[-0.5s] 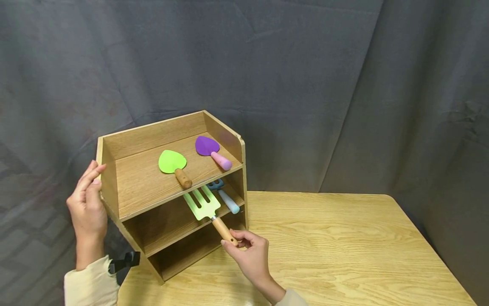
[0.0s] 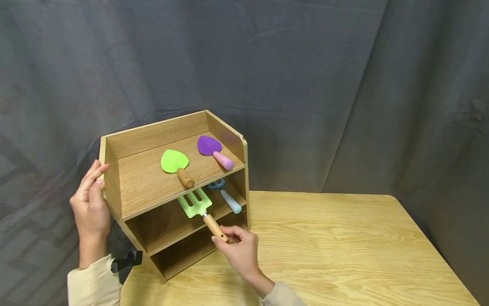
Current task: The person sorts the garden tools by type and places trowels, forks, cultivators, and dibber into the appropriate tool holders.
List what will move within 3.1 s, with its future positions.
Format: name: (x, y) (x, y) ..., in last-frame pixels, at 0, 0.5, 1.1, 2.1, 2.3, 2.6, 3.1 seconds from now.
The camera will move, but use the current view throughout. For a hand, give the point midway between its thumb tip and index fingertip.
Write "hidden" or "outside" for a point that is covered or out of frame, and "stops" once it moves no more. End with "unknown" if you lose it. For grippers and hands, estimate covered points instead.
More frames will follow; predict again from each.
green garden fork with wooden handle: (204, 213) (193, 211) (190, 211) (188, 211) (188, 211) (187, 211) hidden
right hand: (217, 238) (206, 234) (200, 229) (196, 228) stops

